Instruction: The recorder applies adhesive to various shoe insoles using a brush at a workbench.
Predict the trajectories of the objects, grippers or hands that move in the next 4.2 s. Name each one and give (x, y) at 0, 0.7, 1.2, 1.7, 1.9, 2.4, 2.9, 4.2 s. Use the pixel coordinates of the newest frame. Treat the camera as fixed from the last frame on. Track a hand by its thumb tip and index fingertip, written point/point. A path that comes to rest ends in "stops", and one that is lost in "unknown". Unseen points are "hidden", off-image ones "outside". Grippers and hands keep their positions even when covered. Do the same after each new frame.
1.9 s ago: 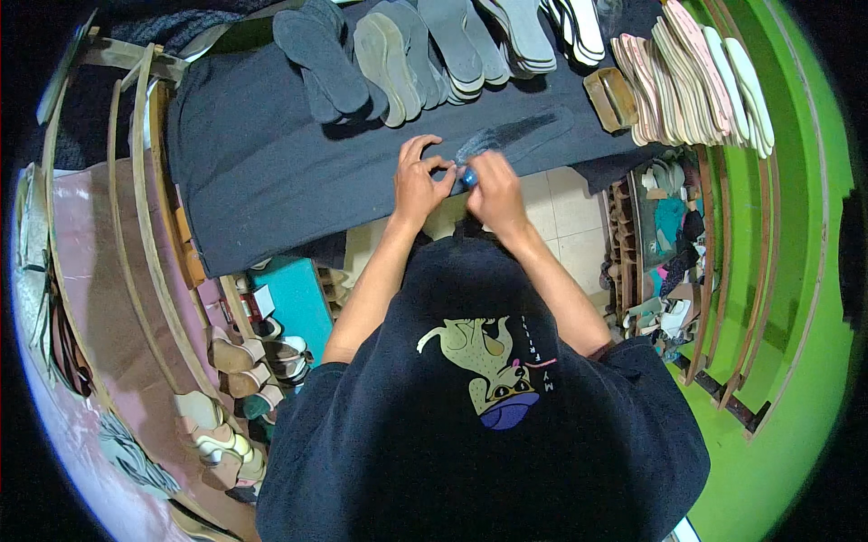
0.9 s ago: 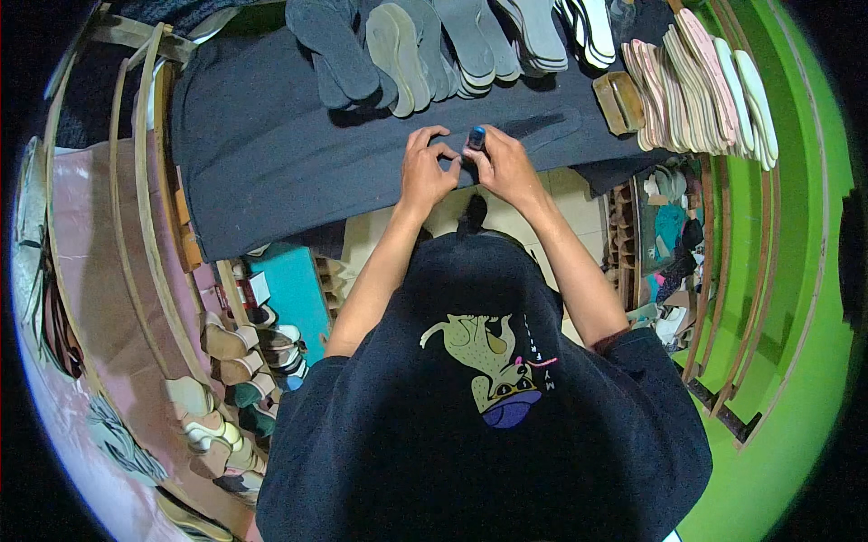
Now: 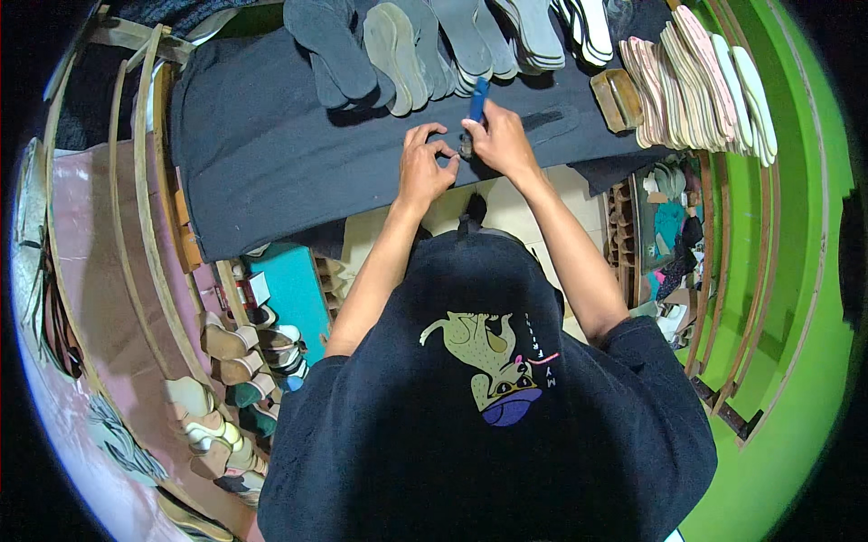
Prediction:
blue-handled glue brush: (475, 114) (535, 146) (545, 147) (556, 145) (483, 173) (481, 174) (455, 183) (515, 144)
right hand: (466, 123)/(479, 119) (514, 147)/(519, 145) (527, 150)/(533, 146) (539, 145)/(542, 145) (492, 174)/(489, 164) (494, 174)/(491, 162) (473, 177)/(468, 166) (511, 146)/(513, 142)

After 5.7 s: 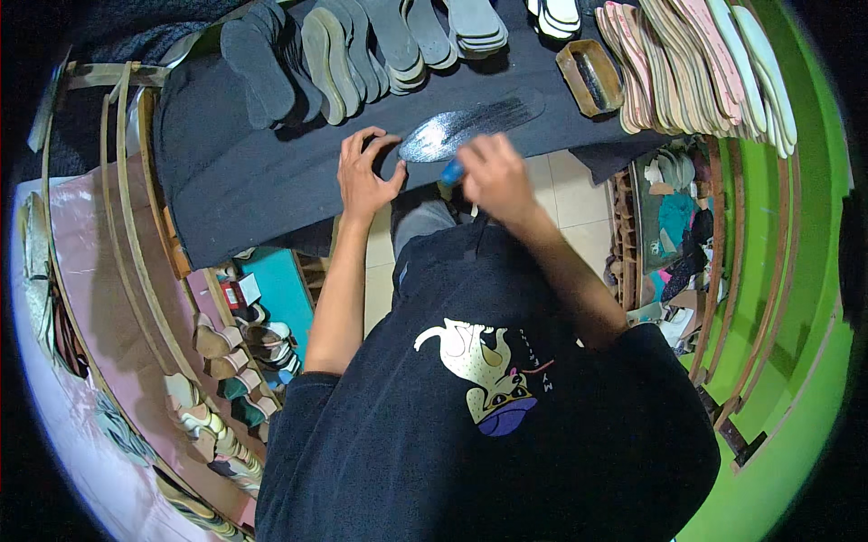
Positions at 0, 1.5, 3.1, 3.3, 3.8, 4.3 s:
blue-handled glue brush: (454, 169) (528, 111) (504, 155) (535, 119) (519, 117) (508, 109)
left hand: (400, 164)/(395, 147) (444, 172)/(415, 124) (445, 172)/(412, 132) stops
right hand: (469, 167)/(465, 157) (513, 113)/(519, 113) (503, 143)/(508, 137) (519, 121)/(523, 121) (505, 121)/(508, 120) (498, 110)/(501, 112)

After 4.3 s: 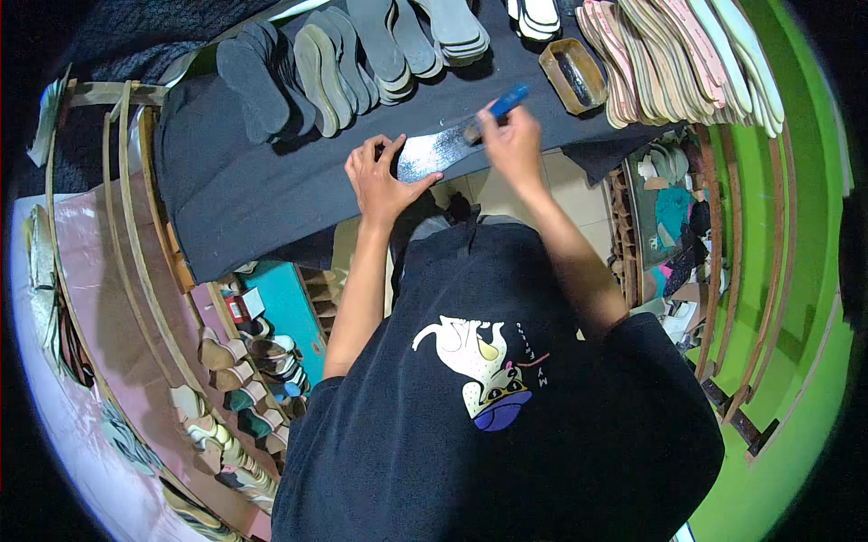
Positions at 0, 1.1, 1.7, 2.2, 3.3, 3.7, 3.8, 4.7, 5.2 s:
blue-handled glue brush: (495, 112) (479, 103) (513, 103) (507, 125) (413, 201) (454, 137) (391, 189) (427, 123) (419, 137)
left hand: (438, 178)/(404, 140) (439, 178)/(405, 140) (439, 177)/(404, 139) (439, 178)/(404, 141) (387, 193)/(370, 169) (370, 191)/(366, 178) (372, 190)/(369, 179) (384, 185)/(356, 185) (384, 184)/(356, 184)
right hand: (485, 114)/(488, 116) (461, 114)/(469, 114) (495, 107)/(501, 109) (495, 130)/(496, 129) (427, 183)/(424, 176) (459, 144)/(456, 133) (411, 184)/(405, 172) (418, 136)/(418, 123) (410, 144)/(410, 134)

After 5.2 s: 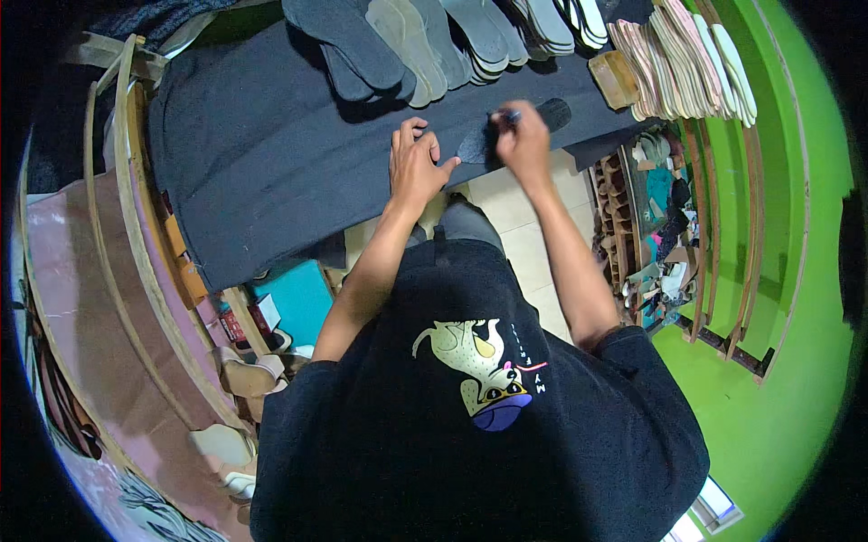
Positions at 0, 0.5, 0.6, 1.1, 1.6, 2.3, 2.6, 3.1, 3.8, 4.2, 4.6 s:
blue-handled glue brush: (507, 118) (559, 123) (498, 154) (537, 147) (600, 108) (578, 104) (489, 160) (494, 171) (501, 152) (471, 164) (539, 128)
left hand: (453, 163)/(429, 162) (455, 164)/(444, 155) stops
right hand: (496, 124)/(499, 114) (544, 129)/(546, 122) (506, 160)/(504, 145) (528, 147)/(530, 142) (582, 105)/(587, 106) (566, 112)/(570, 106) (490, 163)/(490, 153) (499, 169)/(499, 160) (498, 156)/(499, 148) (473, 163)/(474, 155) (535, 135)/(535, 124)

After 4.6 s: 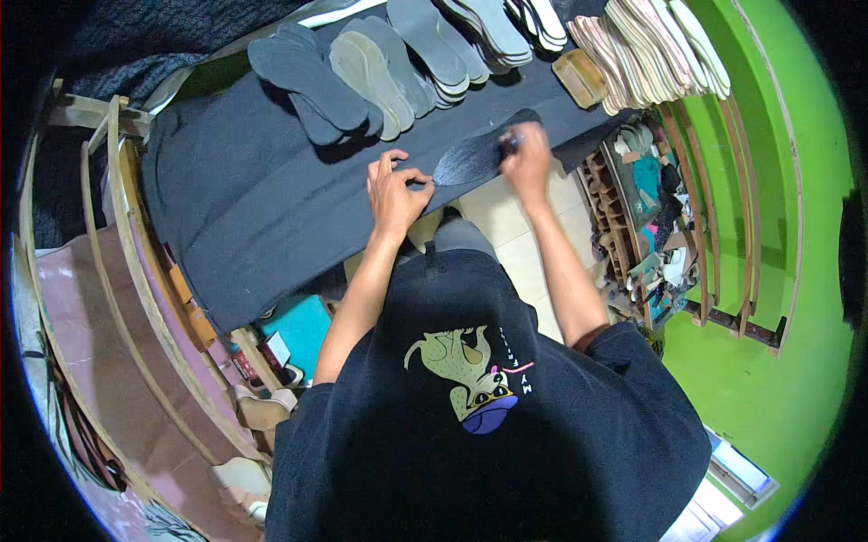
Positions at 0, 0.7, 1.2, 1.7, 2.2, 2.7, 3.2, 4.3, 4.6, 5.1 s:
blue-handled glue brush: (511, 141) (497, 166) (526, 138) (532, 107) (539, 105) (505, 115) (542, 120) (550, 129) (527, 147) (525, 104)
right hand: (509, 147)/(506, 137) (507, 166)/(502, 153) (523, 141)/(522, 135) (525, 113)/(527, 110) (522, 112)/(525, 110) (488, 121)/(492, 121) (526, 119)/(528, 124) (538, 128)/(539, 131) (525, 148)/(526, 138) (512, 115)/(512, 112)

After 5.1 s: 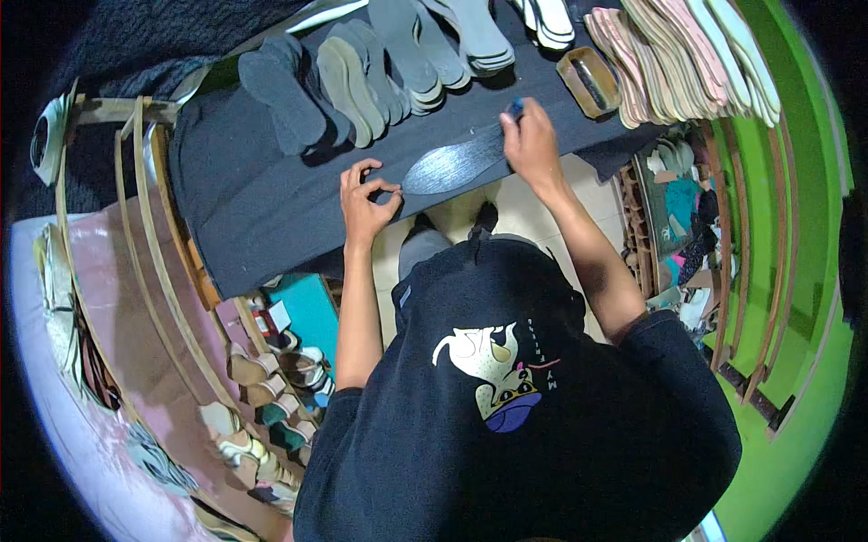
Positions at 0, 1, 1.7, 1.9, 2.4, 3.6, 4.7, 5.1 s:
blue-handled glue brush: (515, 111) (552, 136) (599, 100) (603, 102) (608, 99) (608, 99) (608, 99) hidden
black pointed insole: (464, 161) (464, 161) (464, 161) (464, 161) (472, 160) (499, 117) (686, 361) (706, 360)
left hand: (395, 195)/(393, 188) (400, 187)/(397, 183) (574, 136)/(565, 104) (567, 139)/(559, 105) (411, 176)/(388, 173) (419, 79)/(497, 66) (711, 339)/(705, 347) (728, 337)/(721, 344)
right hand: (499, 124)/(501, 119) (540, 138)/(544, 134) (593, 108)/(598, 95) (595, 115)/(606, 87) (527, 145)/(517, 110) (571, 174)/(515, 160) (673, 406)/(678, 377) (697, 392)/(700, 377)

